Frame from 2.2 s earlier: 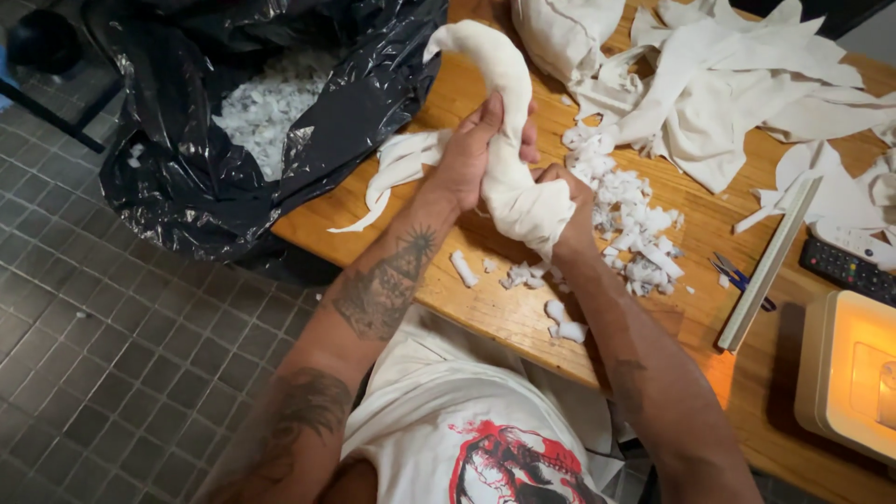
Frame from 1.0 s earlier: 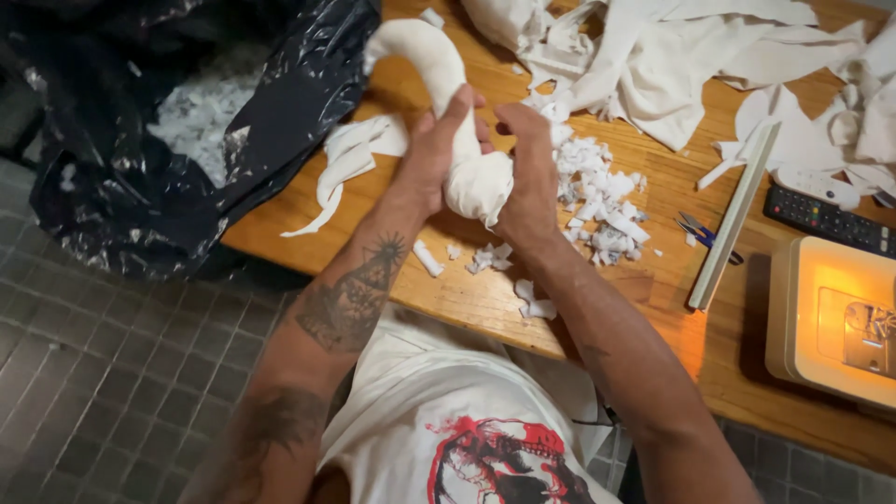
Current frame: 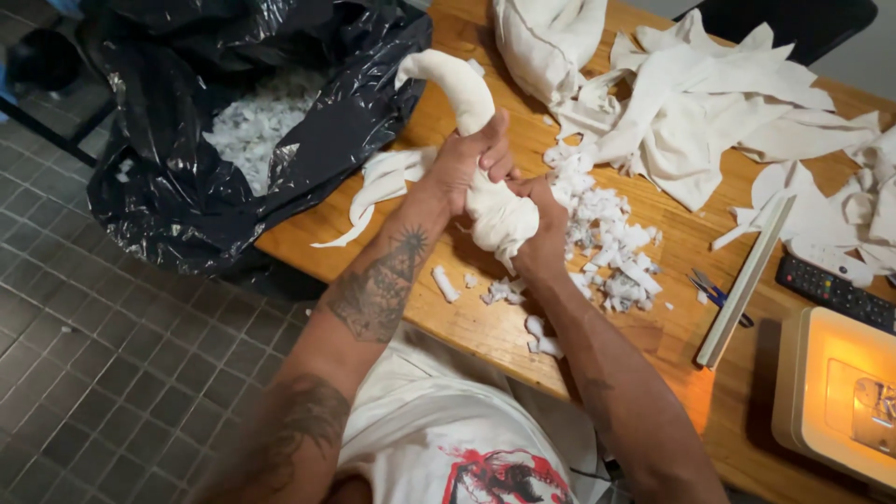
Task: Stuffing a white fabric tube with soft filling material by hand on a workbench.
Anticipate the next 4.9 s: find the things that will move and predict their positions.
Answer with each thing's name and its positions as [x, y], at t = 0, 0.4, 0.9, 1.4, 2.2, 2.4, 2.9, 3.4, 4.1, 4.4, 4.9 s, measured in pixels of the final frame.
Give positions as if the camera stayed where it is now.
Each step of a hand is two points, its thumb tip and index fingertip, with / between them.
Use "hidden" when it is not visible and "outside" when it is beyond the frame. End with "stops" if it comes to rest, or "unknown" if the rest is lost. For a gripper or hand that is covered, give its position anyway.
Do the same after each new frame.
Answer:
white horn-shaped fabric tube: [479, 154] [469, 162] [466, 156] [460, 160] [480, 152] [481, 156] [492, 148] [491, 145] [506, 144] [514, 141] [505, 141]
left hand: [506, 113]/[490, 150] [492, 93]/[459, 126] [459, 71]/[450, 97] [408, 49]/[400, 103] [509, 142]/[505, 179] [516, 156]/[513, 180] [505, 141]/[509, 165] [500, 137]/[514, 158] [518, 173]/[523, 156] [517, 157]/[523, 167] [521, 157]/[525, 163]
right hand: [503, 201]/[511, 196] [482, 219]/[502, 205] [480, 222]/[499, 204] [480, 224]/[494, 208] [500, 190]/[522, 185] [497, 182]/[520, 174] [498, 190]/[516, 167] [510, 182]/[512, 171] [528, 182]/[526, 171] [520, 181]/[530, 174] [531, 176]/[532, 167]

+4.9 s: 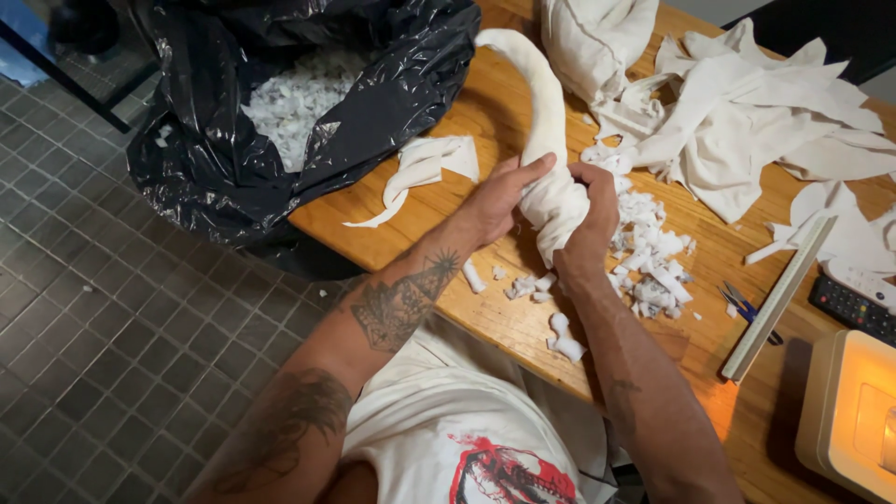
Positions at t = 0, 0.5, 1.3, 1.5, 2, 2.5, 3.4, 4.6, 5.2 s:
white horn-shaped fabric tube: [546, 137] [568, 151] [534, 131] [533, 137] [534, 151] [529, 133] [539, 138] [525, 168] [525, 168]
left hand: [560, 155]/[562, 161] [578, 250]/[587, 194] [523, 168]/[525, 164] [524, 185]/[523, 182] [526, 207]/[529, 195] [517, 204]/[521, 181] [507, 169]/[509, 165] [494, 241]/[484, 225] [598, 202]/[631, 221]
right hand: [570, 174]/[571, 166] [601, 169]/[589, 158] [554, 183]/[563, 181] [548, 200]/[559, 171] [545, 215]/[556, 196] [531, 217]/[530, 203] [514, 229]/[530, 215] [584, 253]/[582, 248] [611, 247]/[603, 210]

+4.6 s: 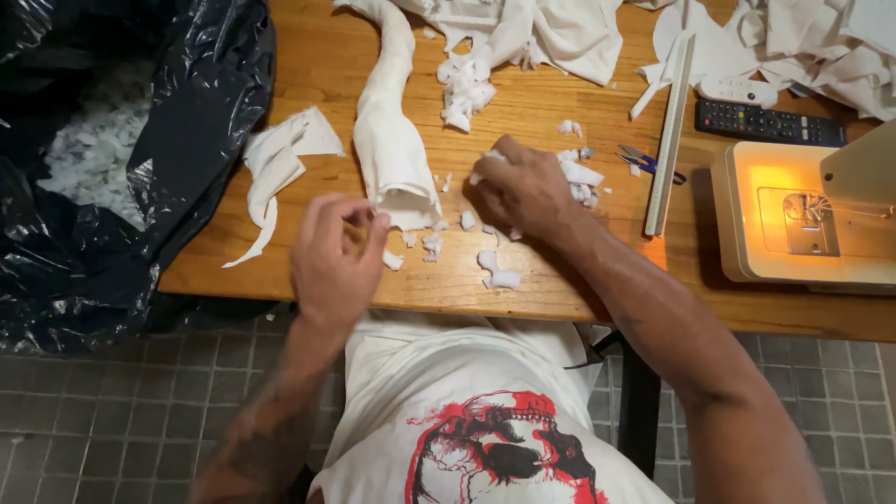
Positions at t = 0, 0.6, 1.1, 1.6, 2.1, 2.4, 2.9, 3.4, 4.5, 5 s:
pile of white stuffing scraps: [466, 87] [466, 87] [466, 87] [466, 87] [466, 87] [466, 87] [466, 87] [466, 87] [466, 87] [447, 87]
wad of white stuffing: [493, 171] [482, 182] [472, 186] [497, 195] [529, 174] [516, 201] [409, 240] hidden hidden hidden
left hand: [386, 218]/[368, 206] [468, 132]/[509, 135] [455, 110]/[487, 135] [488, 117]/[507, 161] [513, 217]/[487, 163] [397, 222]/[362, 193] [389, 213]/[377, 210] [397, 212]/[389, 214] [432, 226]/[419, 229] [395, 206]/[385, 213]
right hand: [485, 181]/[481, 178] [499, 174]/[474, 141] [463, 211]/[463, 162] [486, 209]/[490, 208] [531, 176]/[537, 175] [524, 193]/[525, 190] [429, 250]/[419, 249] [410, 205]/[417, 196] [433, 139]/[436, 127] [436, 102]/[437, 60]

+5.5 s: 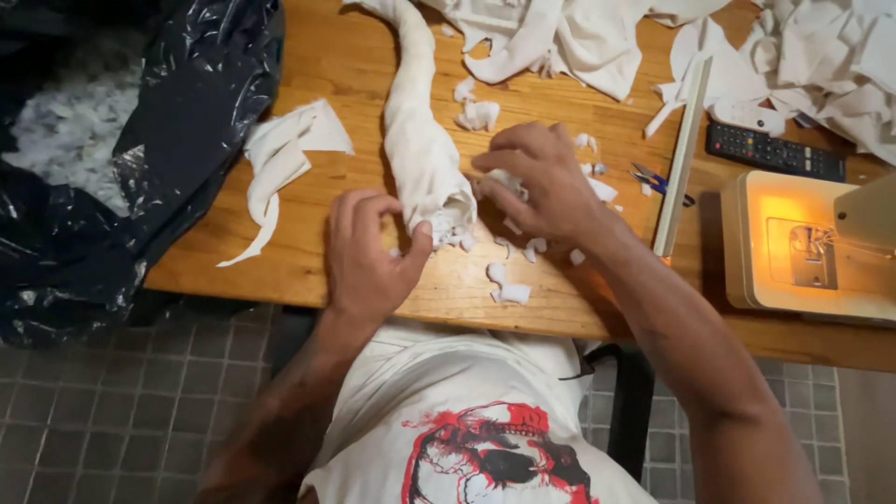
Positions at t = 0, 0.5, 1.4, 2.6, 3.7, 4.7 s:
pile of white stuffing scraps: [507, 185] [511, 193] [514, 209] [551, 245] [551, 245] [535, 244]
left hand: [422, 223]/[398, 211] [463, 278]/[446, 267] [556, 321]/[500, 214] [420, 348]/[414, 349] [398, 367]/[394, 377] [582, 313]/[590, 201]
right hand: [481, 184]/[477, 165] [515, 89]/[534, 83] [490, 198]/[481, 185] [516, 367]/[507, 359] [526, 378]/[521, 382] [530, 257]/[564, 207]

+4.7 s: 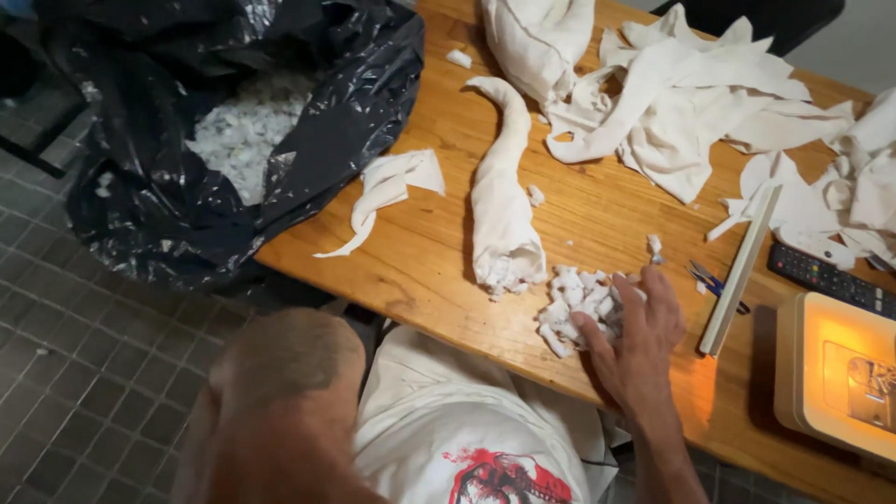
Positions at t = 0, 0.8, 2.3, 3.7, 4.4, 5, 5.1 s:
white horn-shaped fabric tube: [501, 189] [501, 189] [495, 183] [472, 177] [500, 162] [487, 169] [489, 167]
pile of white stuffing scraps: [582, 308] [570, 301] [575, 259] [534, 207] [531, 216] [527, 241] [526, 244]
left hand: [616, 291]/[635, 217] [498, 195]/[507, 158] [509, 278]/[485, 241] [535, 212]/[533, 220] [543, 246]/[524, 235] [528, 242]/[503, 242] [527, 244]/[501, 242]
right hand: [576, 318]/[616, 279] [541, 339]/[585, 266] [577, 280]/[583, 248] [523, 233]/[540, 239] [530, 262]/[548, 170] [524, 256]/[523, 227] [524, 253]/[525, 234]

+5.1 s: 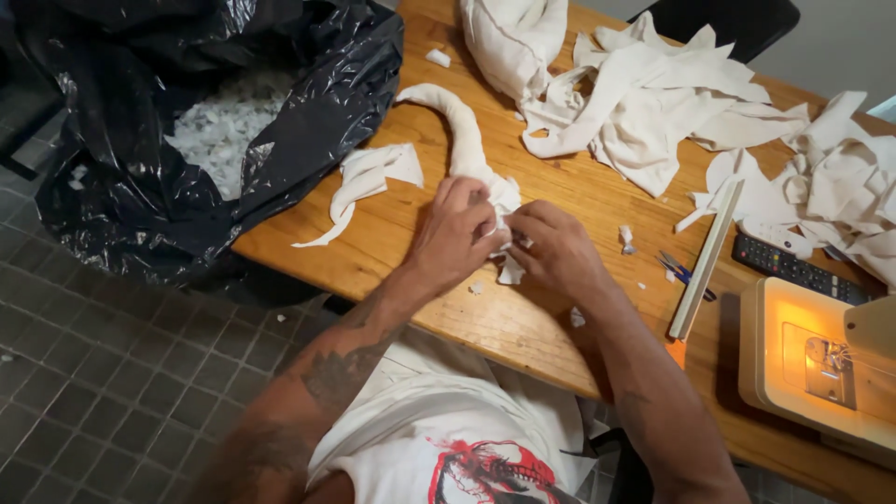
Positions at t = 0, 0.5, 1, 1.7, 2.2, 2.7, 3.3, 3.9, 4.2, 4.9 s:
white horn-shaped fabric tube: [472, 161] [465, 163] [469, 158] [490, 166] [463, 160] [463, 157] [467, 155] [478, 150] [485, 149] [487, 168]
left hand: [507, 234]/[482, 231] [472, 239]/[455, 235] [497, 260]/[482, 253] [497, 259]/[501, 215] [492, 232]/[509, 189] [495, 234]/[517, 205] [480, 216]/[518, 194] [494, 196]/[502, 186] [499, 196]/[500, 194] [471, 246]/[459, 222]
right hand: [505, 244]/[506, 225] [495, 248]/[484, 235] [490, 240]/[487, 207] [510, 233]/[525, 220] [523, 228]/[532, 223] [513, 227]/[524, 221] [517, 238]/[533, 224] [505, 245]/[520, 241] [501, 250]/[516, 253] [506, 224]/[499, 201]

